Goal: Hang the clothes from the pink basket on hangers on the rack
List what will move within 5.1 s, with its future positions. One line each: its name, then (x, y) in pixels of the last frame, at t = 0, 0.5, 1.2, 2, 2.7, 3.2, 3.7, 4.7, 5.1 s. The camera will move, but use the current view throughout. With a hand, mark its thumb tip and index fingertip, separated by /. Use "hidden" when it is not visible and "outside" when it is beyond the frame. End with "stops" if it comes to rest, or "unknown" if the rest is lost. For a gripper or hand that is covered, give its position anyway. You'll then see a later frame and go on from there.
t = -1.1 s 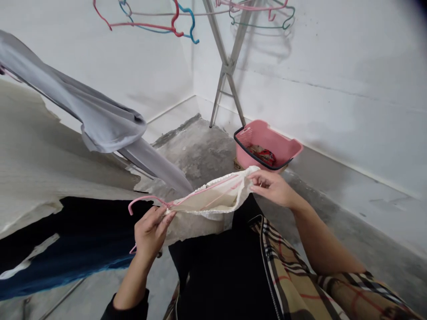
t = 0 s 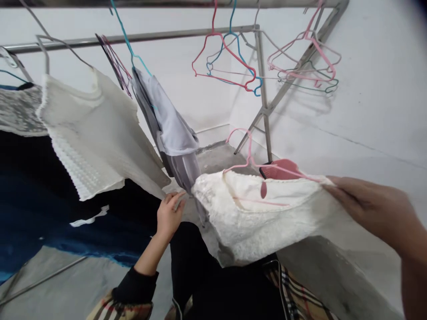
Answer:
light pink hanger: (250, 162) (227, 77) (182, 44) hidden hidden hidden hidden (201, 95) (201, 95)
cream lace top: (260, 218) (253, 151) (206, 116) (224, 118) stops
red patterned top: (289, 195) (289, 195) (289, 195) (283, 193) (285, 188) (286, 177) (271, 245) (257, 212) (235, 203)
left hand: (184, 200)/(186, 194) (188, 232)/(185, 225) (188, 231)/(186, 225) unknown
right hand: (328, 189)/(319, 180) (288, 98)/(290, 89) (215, 79)/(217, 80) (284, 197)/(287, 197) (291, 173)/(287, 175) (297, 159)/(297, 160) (276, 220)/(266, 210) (287, 215)/(279, 201) (289, 213)/(280, 199)

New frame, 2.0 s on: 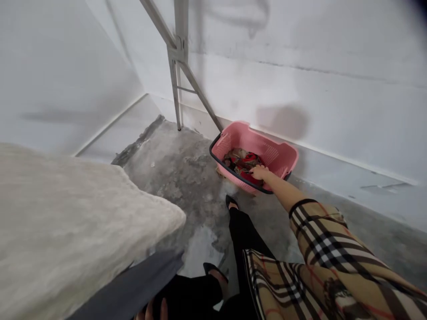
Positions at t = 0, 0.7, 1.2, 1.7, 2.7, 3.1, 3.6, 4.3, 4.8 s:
red patterned top: (246, 166) (246, 164) (253, 227) outside outside outside outside outside outside
right hand: (249, 175)/(251, 171) (246, 145)/(243, 149) (266, 212)/(266, 208) outside outside (284, 304)/(258, 274) outside/(283, 319) unknown

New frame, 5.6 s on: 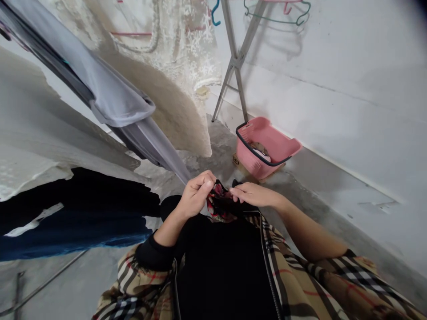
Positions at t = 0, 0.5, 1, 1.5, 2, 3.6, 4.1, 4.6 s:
red patterned top: (223, 203) (213, 203) (220, 187) (224, 179) (190, 199) (166, 209) (187, 192) (208, 190)
coral red hanger: outside outside outside outside outside hidden (250, 190) (254, 168)
left hand: (212, 181)/(208, 194) (199, 186)/(192, 200) (181, 177)/(179, 179) (170, 162)/(168, 157) (171, 165)/(167, 174) (161, 168)/(172, 163) (183, 158)/(186, 149) (202, 167)/(207, 159)
right hand: (230, 191)/(236, 203) (227, 191)/(221, 189) (266, 164)/(253, 156) (275, 155)/(264, 155) (237, 87)/(232, 88) (258, 54)/(250, 61) (271, 184)/(257, 186) (260, 157)/(247, 162)

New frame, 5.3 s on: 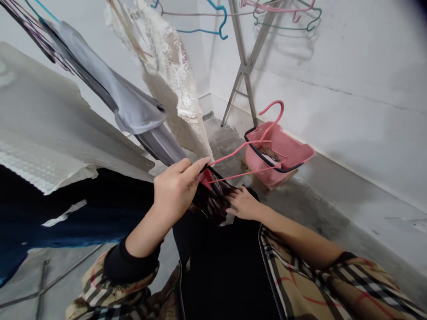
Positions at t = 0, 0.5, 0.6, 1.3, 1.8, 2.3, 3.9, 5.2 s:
red patterned top: (213, 196) (209, 191) (210, 189) (211, 191) (252, 178) (288, 150) (196, 76) (196, 76)
coral red hanger: (250, 156) (220, 157) (218, 155) (213, 165) (238, 146) (275, 65) outside outside
blue hanger: (197, 16) (197, 16) (197, 16) (197, 16) (197, 16) (197, 16) hidden (245, 182)
left hand: (198, 169)/(206, 158) (176, 175)/(180, 166) (173, 176)/(177, 168) (169, 181)/(172, 174) (189, 168)/(186, 154) (194, 191)/(194, 182) (189, 204)/(189, 200) (227, 188)/(226, 180)
right hand: (226, 210)/(224, 199) (255, 179)/(253, 179) (257, 177)/(254, 176) (268, 175)/(259, 172) (331, 144)/(320, 153) (391, 64)/(375, 80) unknown

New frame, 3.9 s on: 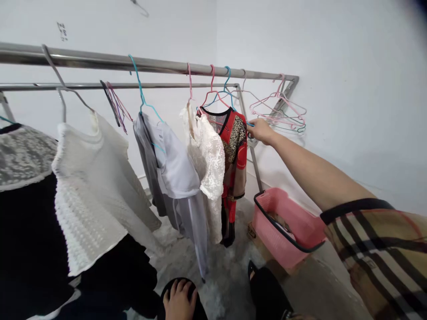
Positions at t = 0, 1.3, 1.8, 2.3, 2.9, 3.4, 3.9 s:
blue hanger: hidden (271, 264) (252, 265) (257, 265) (264, 266) (247, 197) (242, 193)
white garment with blue trim: (284, 229) (284, 229) (284, 229) (283, 216) (283, 198) (240, 165) (225, 182)
left hand: (193, 291)/(192, 283) (248, 270)/(244, 257) (243, 260)/(244, 263) unknown

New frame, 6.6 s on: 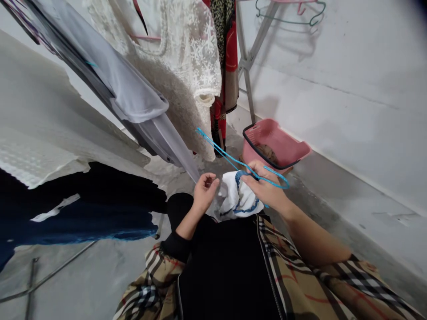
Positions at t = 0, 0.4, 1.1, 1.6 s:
blue hanger: (240, 163) (235, 168) (262, 177) (243, 188)
white garment with blue trim: (239, 196) (238, 196) (221, 197) (208, 186)
left hand: (221, 180)/(216, 178) (235, 183)/(226, 177) (216, 175)/(218, 178) (217, 177)/(217, 180)
right hand: (243, 174)/(249, 176) (236, 175)/(242, 180) (280, 169)/(274, 181) (254, 182)/(257, 195)

